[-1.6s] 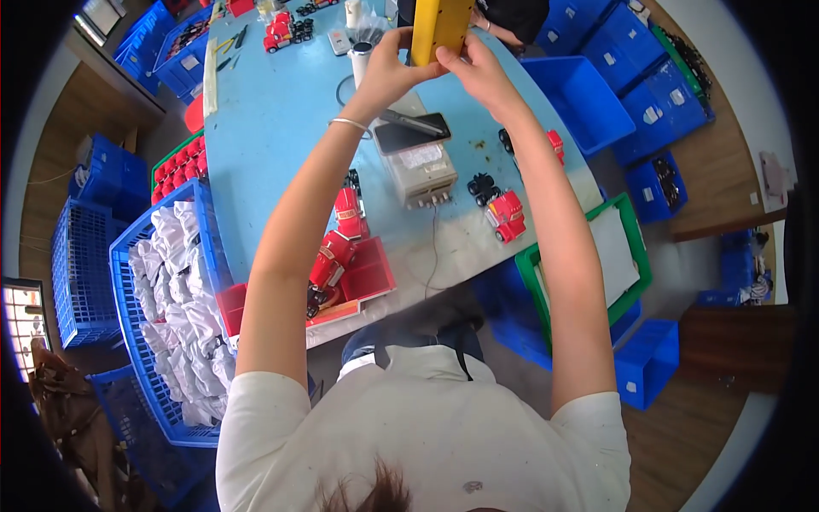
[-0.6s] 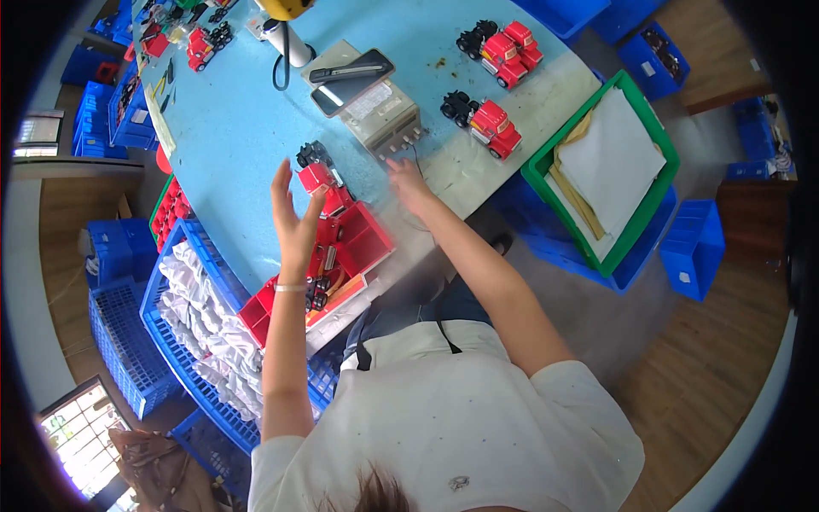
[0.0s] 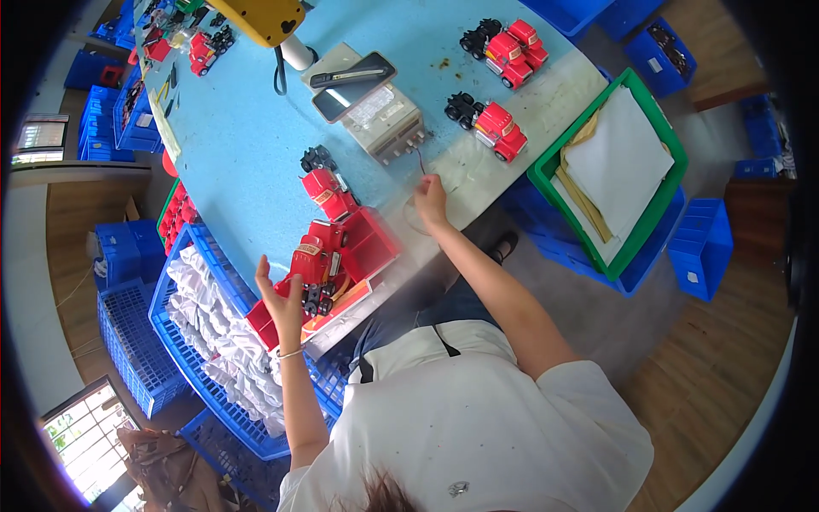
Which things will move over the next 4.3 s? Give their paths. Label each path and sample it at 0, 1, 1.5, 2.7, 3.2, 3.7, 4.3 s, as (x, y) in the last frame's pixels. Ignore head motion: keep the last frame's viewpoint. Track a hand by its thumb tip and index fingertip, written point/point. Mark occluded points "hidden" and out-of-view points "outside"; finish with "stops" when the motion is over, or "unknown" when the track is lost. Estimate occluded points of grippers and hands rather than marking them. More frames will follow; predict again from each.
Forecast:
red toy truck cab: (316, 262) (423, 310) (433, 298) (399, 325) (447, 227) (457, 224) (432, 222)
left hand: (297, 276)/(264, 258) (398, 352)/(393, 246) (411, 340)/(401, 266) (357, 369)/(331, 262) (391, 208)/(417, 187) (384, 218)/(359, 187) (387, 221)/(352, 188)
right hand: (414, 187)/(423, 175) (417, 269)/(406, 246) (463, 244)/(448, 214) (447, 336)/(453, 295) (432, 274)/(428, 266) (449, 255)/(439, 243) (430, 252)/(419, 242)

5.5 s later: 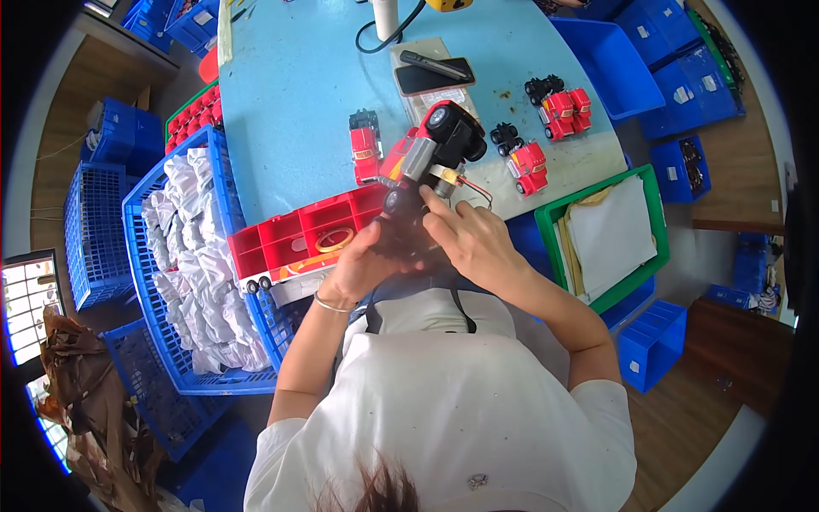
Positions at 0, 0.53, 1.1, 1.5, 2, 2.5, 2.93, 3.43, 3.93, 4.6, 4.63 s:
red toy truck cab: (429, 160) (412, 144) (380, 224) (300, 156) (324, 167) stops
red toy truck cab: (525, 164) (525, 164) (525, 164) (525, 165) (527, 170) (535, 173) (535, 191) (427, 142) (423, 137) (437, 150) (437, 149)
power plug with red and black wires: (445, 174) (495, 178) hidden hidden hidden (566, 170) (572, 201) (470, 165) (444, 169) (469, 191) (469, 191)
left hand: (370, 223)/(418, 217) (396, 239)/(412, 197) (351, 180)/(363, 176) (306, 150)/(274, 142) (417, 327)/(421, 322) (381, 339)/(385, 332) (462, 214)/(487, 147) (379, 135)/(434, 148) (377, 146)/(425, 160) (410, 157)/(396, 109) (410, 153)/(402, 115)
right hand: (455, 230)/(438, 216) (463, 188)/(470, 152) (413, 249)/(413, 238) (527, 162)/(546, 150) (527, 173)/(545, 160) (536, 180)/(561, 169) (535, 217)/(569, 201) (478, 189)/(480, 156) (440, 182)/(448, 157) (432, 279)/(412, 261) (432, 259)/(414, 242)

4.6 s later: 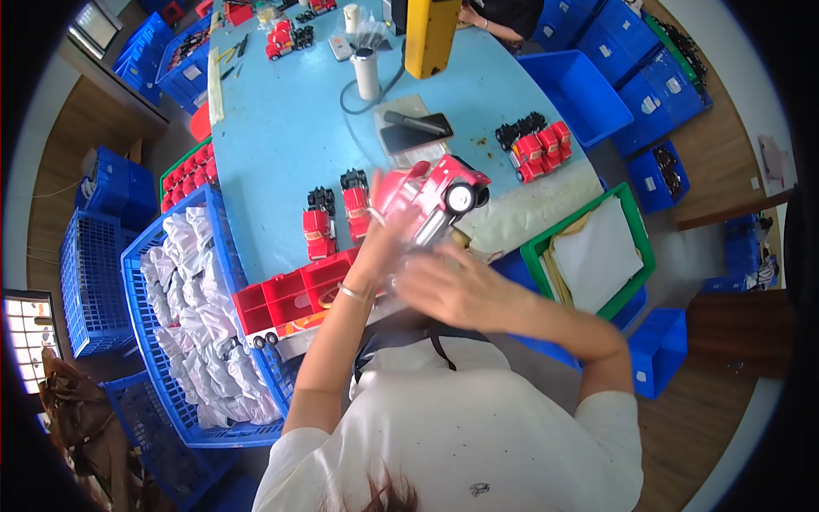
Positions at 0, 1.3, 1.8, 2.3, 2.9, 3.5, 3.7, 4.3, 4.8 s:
red toy truck cab: (319, 227) (319, 227) (319, 227) (318, 222) (343, 211) stops
red toy truck cab: (426, 205) (438, 265) (430, 266) (435, 265) (440, 266) (460, 230) (438, 211) (413, 203) (428, 217)
power plug with red and black wires: (458, 238) (458, 238) (458, 238) (458, 238) (458, 238) (458, 238) (458, 238) (440, 219) (519, 170)
right hand: (430, 303)/(414, 289) (425, 290)/(420, 283) (438, 292)/(403, 257) (437, 296)/(409, 262) (429, 300)/(421, 284) (454, 277)/(442, 259) (451, 274)/(447, 257) (443, 250)/(445, 219) (427, 257)/(434, 218)

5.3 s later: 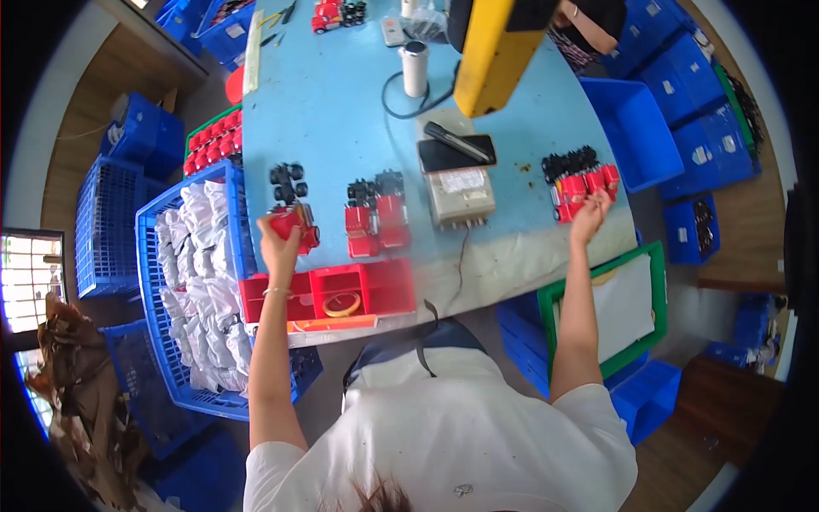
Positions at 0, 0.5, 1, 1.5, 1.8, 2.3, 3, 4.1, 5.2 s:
red toy truck cab: (292, 218) (335, 240) stops
red toy truck cab: (568, 192) (566, 217) (459, 299) (430, 281) (442, 291) (415, 297) (480, 302) (467, 303) (405, 289)
power plug with red and black wires: (598, 198) (583, 240) (541, 331) (459, 341) (461, 338) (442, 347) hidden hidden (439, 309)
long red toy trailer: (329, 296) (329, 296) (329, 296) (329, 296) (329, 296) (329, 296) (329, 296) (329, 307) (319, 310)
left hand: (294, 230)/(276, 222) (346, 235)/(322, 208) (439, 322)/(427, 262) (380, 280)/(429, 281) (392, 289)/(443, 291) (375, 320)/(394, 264) (434, 271)/(434, 245) (415, 278)/(408, 242) (362, 366)/(405, 318)
right hand: (586, 195)/(594, 189) (566, 221)/(583, 218) (506, 350)/(530, 348) (450, 361)/(461, 343) (452, 349)/(465, 340) (423, 384)/(421, 358) (455, 322)/(454, 316) (447, 323)/(445, 314) (436, 342)/(442, 315)

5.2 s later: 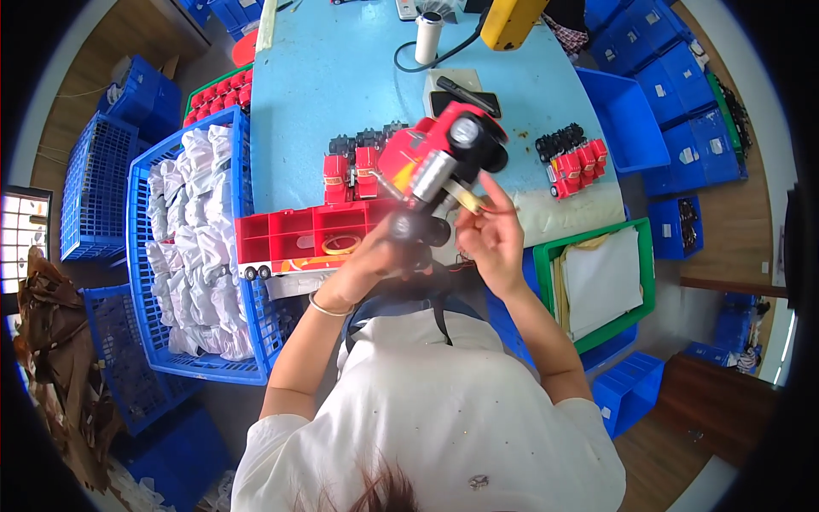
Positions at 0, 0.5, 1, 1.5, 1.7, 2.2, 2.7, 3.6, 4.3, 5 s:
red toy truck cab: (438, 166) (460, 188) (282, 147) (309, 184) (306, 178) stops
red toy truck cab: (566, 170) (566, 170) (566, 170) (563, 173) (551, 184) (448, 147) (467, 158) (500, 203) (464, 259) (452, 244)
power plug with red and black wires: (465, 197) hidden hidden hidden hidden (537, 186) (488, 184) hidden hidden hidden
left hand: (387, 246)/(426, 216) (417, 251)/(410, 193) (283, 155)/(263, 143) (325, 164)/(301, 146) (428, 166)/(418, 119) (457, 171)/(441, 130) (421, 160)/(459, 178) (445, 176)/(460, 173) (415, 233)/(407, 194) (417, 237)/(404, 192)
right hand: (461, 233)/(466, 206) (452, 238)/(461, 184) (573, 153)/(577, 148) (560, 174)/(575, 162) (552, 193)/(578, 178) (549, 208)/(541, 177) (481, 189)/(489, 174) (456, 248)/(454, 239) (435, 272)/(435, 269) (428, 261)/(429, 258)

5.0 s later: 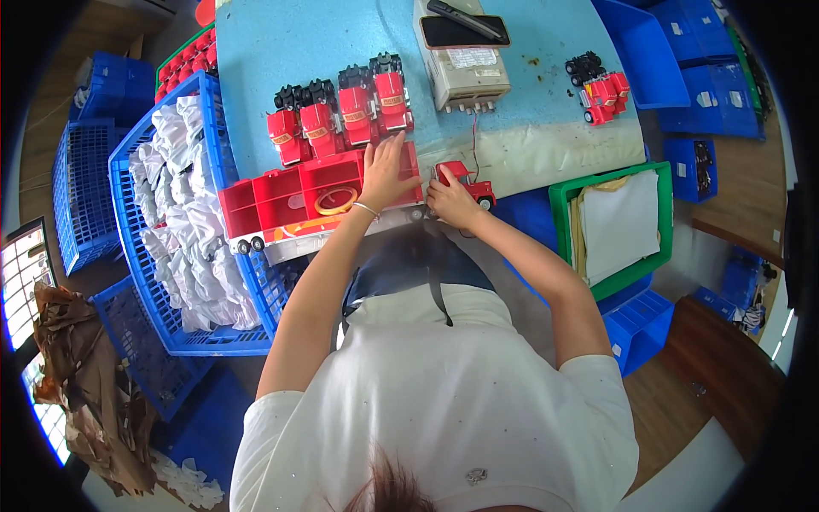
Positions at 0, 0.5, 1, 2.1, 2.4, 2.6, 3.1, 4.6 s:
red toy truck cab: (461, 188) (508, 192) (450, 135) (397, 113) (384, 109) (421, 131) (386, 198) (279, 114)
red toy truck cab: (598, 96) (598, 96) (598, 96) (598, 96) (598, 96) (598, 96) (598, 96) (448, 150)
power plug with red and black wires: hidden hidden (462, 159) (452, 121) (492, 120) (488, 131) (475, 160) (605, 187)
left hand: (420, 180)/(401, 132) (442, 202)/(431, 155) (370, 203)/(429, 197) (365, 215)/(403, 169) (399, 237)/(383, 166) (432, 253)/(396, 168) (314, 173)/(357, 152) (479, 167)/(477, 96)
right hand: (435, 205)/(435, 201) (479, 214)/(479, 209) (463, 223)/(456, 208) (452, 158)/(460, 102) (493, 153)/(485, 101) (475, 164)/(453, 104) (417, 205)/(427, 159) (549, 217)/(588, 206)

